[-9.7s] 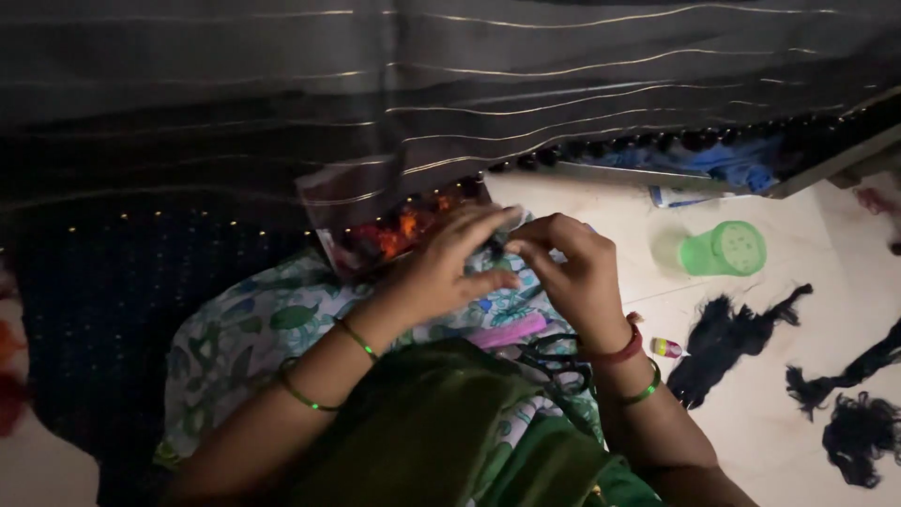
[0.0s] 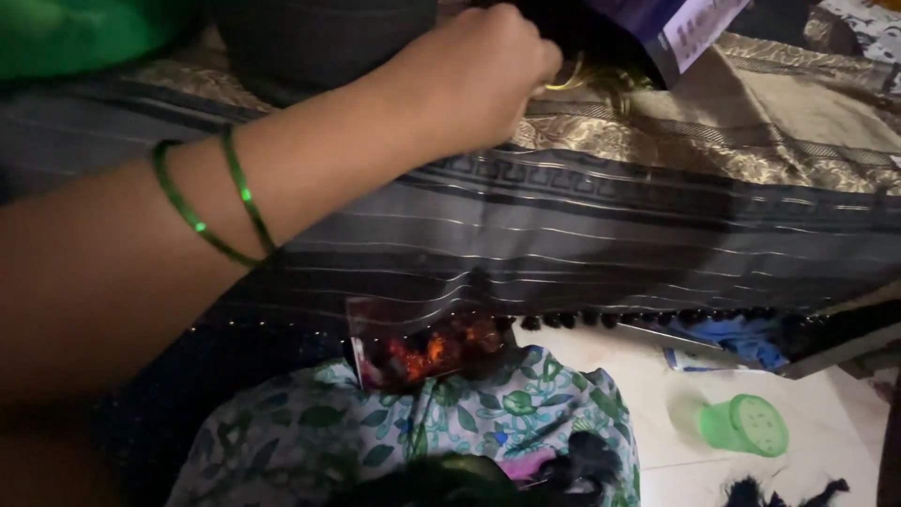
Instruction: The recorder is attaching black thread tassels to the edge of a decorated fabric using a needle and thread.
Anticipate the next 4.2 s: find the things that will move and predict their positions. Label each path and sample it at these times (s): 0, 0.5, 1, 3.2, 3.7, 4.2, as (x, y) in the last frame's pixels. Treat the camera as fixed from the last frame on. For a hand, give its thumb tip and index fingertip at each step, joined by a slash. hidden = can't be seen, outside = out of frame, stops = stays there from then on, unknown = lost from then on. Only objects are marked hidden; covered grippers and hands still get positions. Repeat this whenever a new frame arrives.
black tassel thread bundle: (584, 462) (584, 462) (584, 462) (539, 497) (658, 488) (654, 502)
gold thread strands: (588, 77) (566, 153) (526, 216) hidden hidden (645, 337)
shallow box of thread scraps: (429, 345) (429, 345) (429, 345) (429, 345) (429, 345) (431, 309)
left hand: (517, 92)/(528, 89) (503, 145)/(527, 135) (463, 240)/(503, 219) unknown

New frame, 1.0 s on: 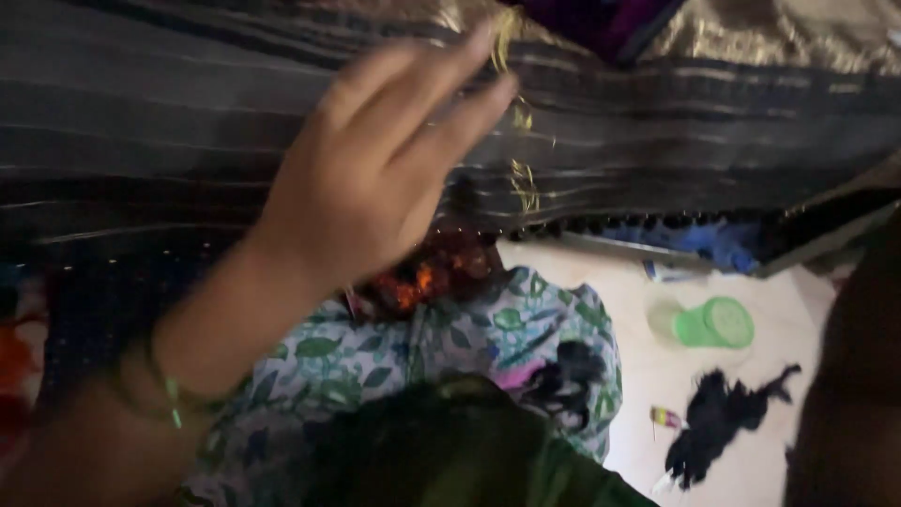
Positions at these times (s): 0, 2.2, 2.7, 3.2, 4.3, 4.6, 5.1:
black fabric with gold stripes: (472, 158) (472, 158) (472, 158) (472, 158) (472, 158) (472, 158) (472, 188)
black tassel thread bundle: (574, 366) (533, 402) (648, 390) (644, 403) (640, 379) (579, 377) (670, 426)
gold thread strands: (515, 106) hidden hidden (644, 223) stops
shallow box of thread scraps: (434, 275) (434, 275) (434, 275) (420, 252) (457, 312) stops
right hand: (885, 147)/(895, 140) (622, 315)/(623, 315) (730, 351)/(710, 341) (731, 365)/(721, 365) (642, 332)/(641, 320) (609, 339)/(612, 334) (711, 352)/(706, 346)

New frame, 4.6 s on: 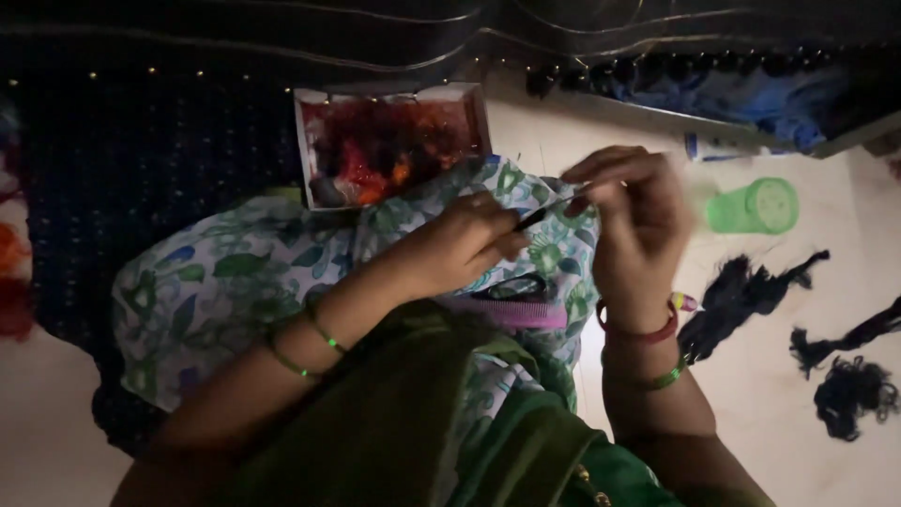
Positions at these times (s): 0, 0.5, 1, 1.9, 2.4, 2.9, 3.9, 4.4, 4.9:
black fabric with gold stripes: (422, 35) (454, 11) outside outside outside outside outside outside outside
black tassel thread bundle: (535, 218) (609, 267) (710, 277) (606, 238) (550, 226) (553, 204) (560, 152) stops
sewing needle: (566, 199) hidden hidden hidden (565, 171) (560, 154) (551, 126) (552, 133) (551, 136)
left hand: (526, 249)/(512, 247) (555, 89)/(551, 77) (526, 49)/(578, 68) (525, 94)/(527, 87) (512, 100)/(515, 97) (509, 114)/(513, 118) (531, 153)/(530, 141) stops
right hand: (589, 190)/(594, 187) (716, 213)/(711, 209) (810, 255)/(799, 253) (647, 220)/(650, 213) (583, 189)/(582, 169) (570, 170)/(577, 149) (589, 145)/(574, 116) stops

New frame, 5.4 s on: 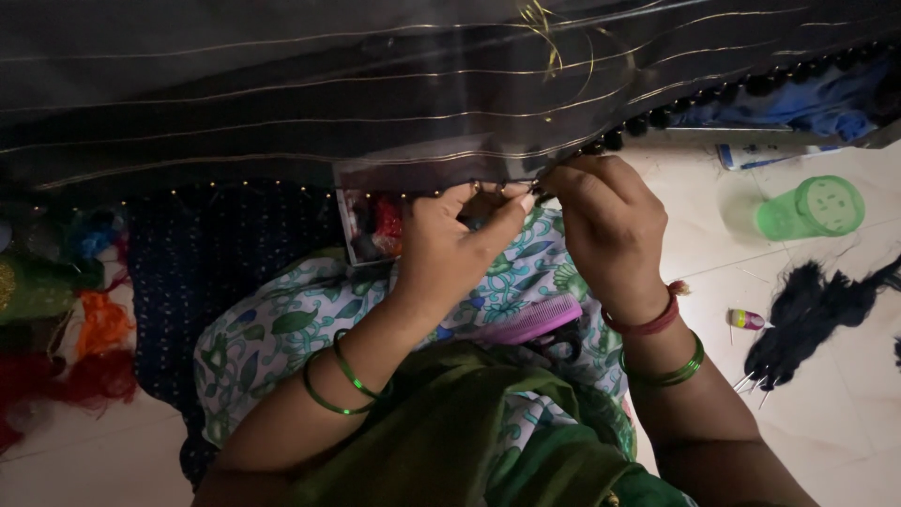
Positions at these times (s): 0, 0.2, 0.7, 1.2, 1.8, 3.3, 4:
left hand: (526, 203)/(523, 189) (526, 205)/(527, 190) (528, 205)/(524, 192) (523, 208)/(524, 198) (521, 205)/(525, 203) (517, 203)/(526, 209) (517, 202)/(530, 210)

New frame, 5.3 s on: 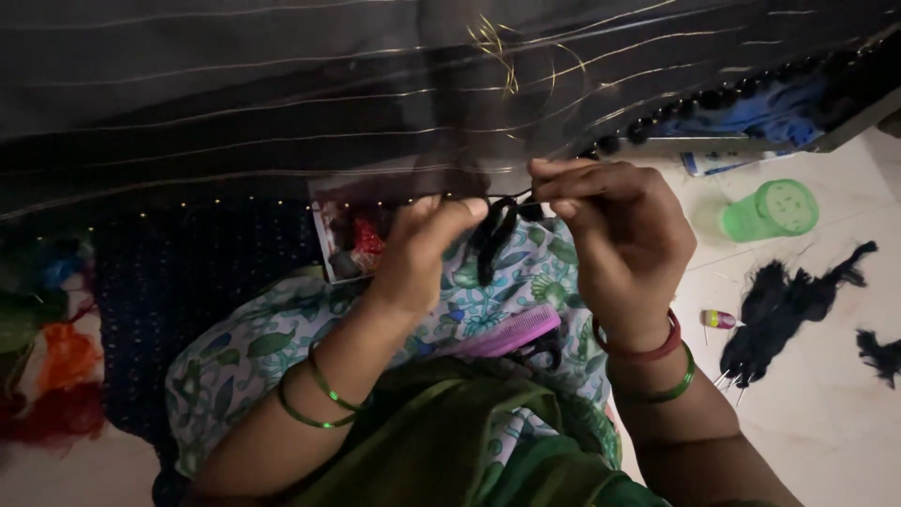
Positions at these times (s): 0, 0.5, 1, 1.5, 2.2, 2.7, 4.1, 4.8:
black fabric with gold stripes: (422, 99) (417, 104) (418, 110) (430, 105) (430, 102) (419, 94) (412, 91) (415, 121)
black tassel thread bundle: (494, 234) (494, 251) (504, 267) (550, 206) hidden hidden hidden (475, 184)
sewing needle: (524, 193) (544, 197) (567, 197) (580, 163) (788, 95) (738, 113) hidden hidden
left hand: (481, 201)/(494, 193) (521, 202)/(538, 207) (528, 207)/(548, 212) (531, 194)/(542, 203) (528, 213)/(533, 221) (487, 217)/(503, 220) (481, 176)/(493, 179) (490, 155)/(504, 166)
right hand: (570, 195)/(575, 195) (564, 191)/(585, 186) (598, 170)/(616, 170) (619, 133)/(630, 130) (821, 82)/(828, 96) (780, 99)/(766, 104) (502, 198)/(487, 208) (487, 360)/(464, 347)

